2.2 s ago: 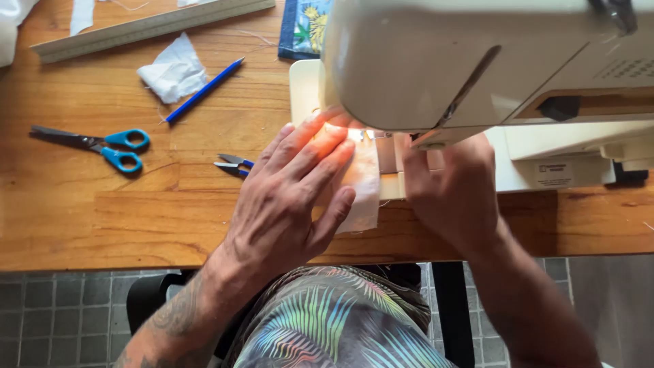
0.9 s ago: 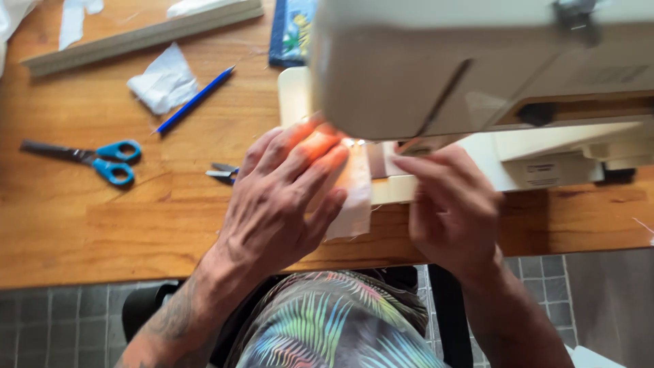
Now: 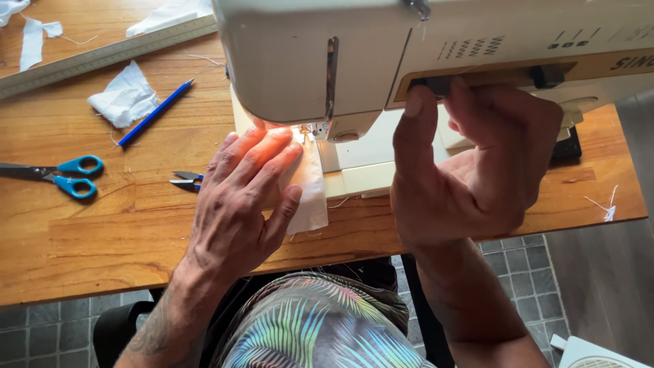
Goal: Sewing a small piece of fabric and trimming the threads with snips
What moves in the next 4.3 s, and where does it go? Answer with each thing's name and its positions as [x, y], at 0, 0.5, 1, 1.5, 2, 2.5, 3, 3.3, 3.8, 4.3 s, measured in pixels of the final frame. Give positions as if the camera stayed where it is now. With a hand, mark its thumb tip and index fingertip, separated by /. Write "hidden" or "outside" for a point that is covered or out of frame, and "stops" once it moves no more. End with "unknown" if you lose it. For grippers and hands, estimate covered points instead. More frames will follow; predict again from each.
folded white fabric strip: [306, 186] [302, 186] [303, 183] [303, 181] [304, 172] [301, 161] [299, 150] [300, 148] [301, 144] [301, 141]
black stitch slider knob: [433, 87] [449, 89] stops
left hand: [296, 187]/[298, 148] [289, 184]/[295, 148] [288, 177]/[293, 143] [294, 170]/[290, 139] [293, 163]/[283, 138] [297, 170]/[288, 124] [296, 164]/[287, 112] [296, 164]/[288, 103] [293, 152]/[287, 92] [291, 141]/[281, 82]
right hand: [423, 87]/[451, 94] [311, 210]/[310, 164] [302, 219]/[319, 162] [300, 220]/[318, 163] [299, 222]/[320, 164] [300, 223]/[317, 167] [304, 220]/[317, 166] [313, 221]/[325, 169] [319, 218]/[327, 173] [319, 216]/[326, 176]

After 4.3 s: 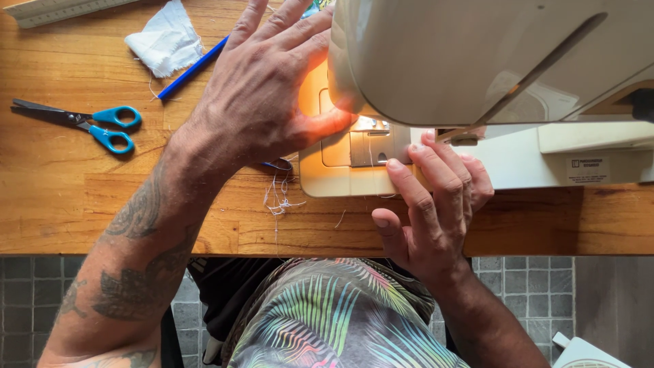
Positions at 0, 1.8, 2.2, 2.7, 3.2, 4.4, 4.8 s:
folded white fabric strip: [363, 120] hidden [351, 112] [360, 174] [387, 175] [383, 168] [384, 168]
left hand: [352, 119]/[351, 44] [341, 17]/[320, 25] [339, 96]/[317, 84] [358, 164]/[335, 170] [380, 207]/[375, 146] [372, 213]/[365, 145] [372, 216]/[365, 146]
right hand: [380, 216]/[390, 168] [377, 216]/[388, 171] [374, 213]/[387, 171] [361, 202]/[377, 143] [382, 173]/[399, 123] [466, 94]/[469, 57] [463, 103]/[463, 75]

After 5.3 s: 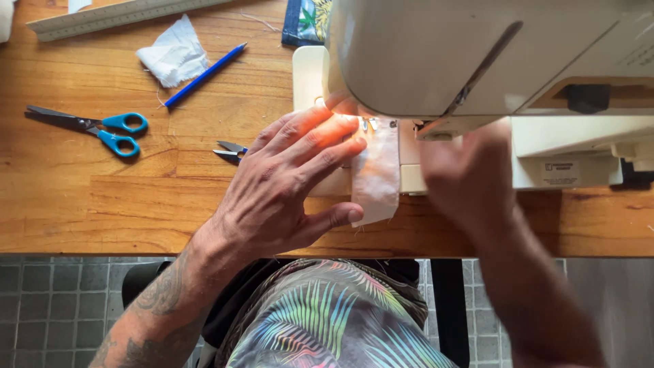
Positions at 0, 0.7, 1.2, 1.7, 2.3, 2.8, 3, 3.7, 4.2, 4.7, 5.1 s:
folded white fabric strip: [376, 172] [378, 171] [375, 170] [378, 162] [376, 152] [376, 141] [377, 137] [377, 129] [379, 122] [375, 118] [367, 117]
left hand: [363, 212]/[359, 142] [356, 207]/[358, 152] [357, 204]/[357, 148] [361, 191]/[358, 128] [361, 166]/[356, 97] [364, 160]/[358, 77] [366, 153]/[351, 76] [360, 134]/[333, 81] [359, 130]/[347, 44] [353, 125]/[329, 23] [339, 114]/[338, 26]
right hand: [438, 132]/[432, 118] [394, 201]/[388, 168] [389, 202]/[389, 164] [383, 192]/[388, 154] [394, 169]/[392, 143] [396, 160]/[395, 131] [387, 165]/[389, 153] [370, 185]/[384, 149] [373, 188]/[390, 154] [376, 193]/[391, 153] [376, 194]/[391, 155]

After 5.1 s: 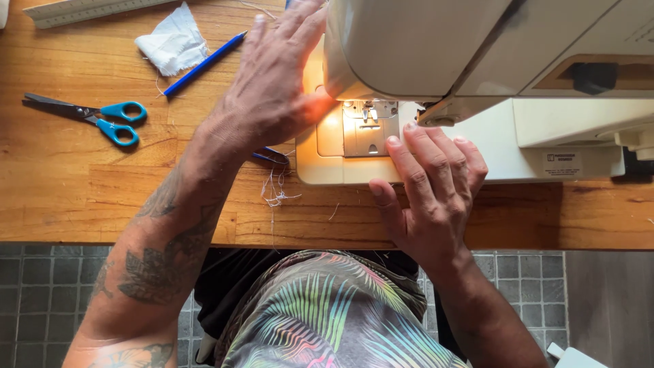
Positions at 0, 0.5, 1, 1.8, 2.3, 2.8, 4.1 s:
folded white fabric strip: [366, 106] [355, 105] [344, 104] [342, 150] [350, 147] [348, 148] [346, 179]
left hand: [338, 103]/[338, 13] [342, 61]/[346, 24] [327, 78]/[347, 26] [357, 166]/[342, 135] [364, 200]/[355, 141] [361, 202]/[350, 145] [321, 213]/[327, 211]
right hand: [375, 183]/[390, 143] [412, 107]/[434, 116] [423, 60]/[436, 62] unknown

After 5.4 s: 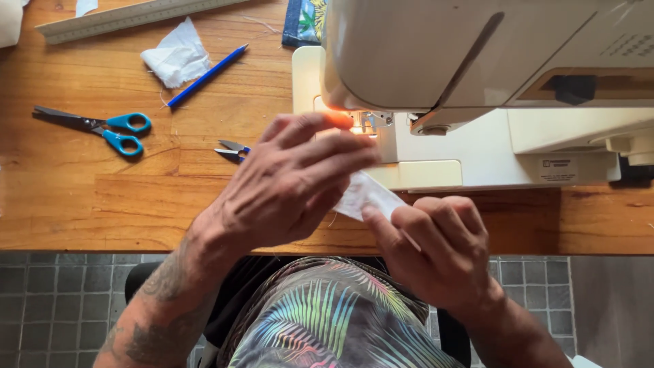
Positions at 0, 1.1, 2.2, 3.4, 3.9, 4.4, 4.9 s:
folded white fabric strip: [366, 197] [244, 186] [244, 223] [246, 245] [222, 256] [186, 288] [195, 278]
left hand: [348, 181]/[380, 158] [244, 188]/[234, 162] [229, 236]/[219, 228] [220, 237]/[232, 233] [200, 245]/[208, 242] [171, 276]/[178, 273] [178, 262]/[184, 265]
right hand: [377, 218]/[368, 214] [308, 244]/[307, 236] [275, 199]/[275, 195] [271, 198]/[277, 197] [255, 222]/[243, 187] [251, 199]/[249, 217] [250, 199]/[249, 216]

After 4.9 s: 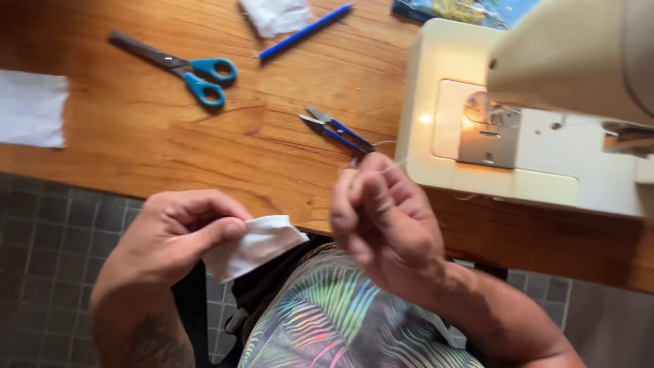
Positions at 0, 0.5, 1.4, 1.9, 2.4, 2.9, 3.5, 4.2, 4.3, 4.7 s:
folded white fabric strip: [253, 246] [221, 150] [247, 108] stops
metal bobbin cover plate: [487, 150] [487, 150] [487, 150] [487, 150] [480, 167] [482, 169] stops
small clear bobbin: hidden hidden hidden hidden hidden hidden [480, 173] [552, 262] [543, 268] [524, 250]
left hand: [244, 228]/[248, 232] [202, 129]/[202, 130] [392, 127]/[393, 113] [487, 127]/[484, 111] [481, 126]/[477, 125] [479, 141]/[472, 139] [483, 185]/[477, 158] [447, 95]/[449, 65] [447, 85]/[440, 81] [355, 117]/[344, 129]
right hand: [372, 183]/[360, 200] [403, 241]/[402, 211] [522, 240]/[542, 281] unknown

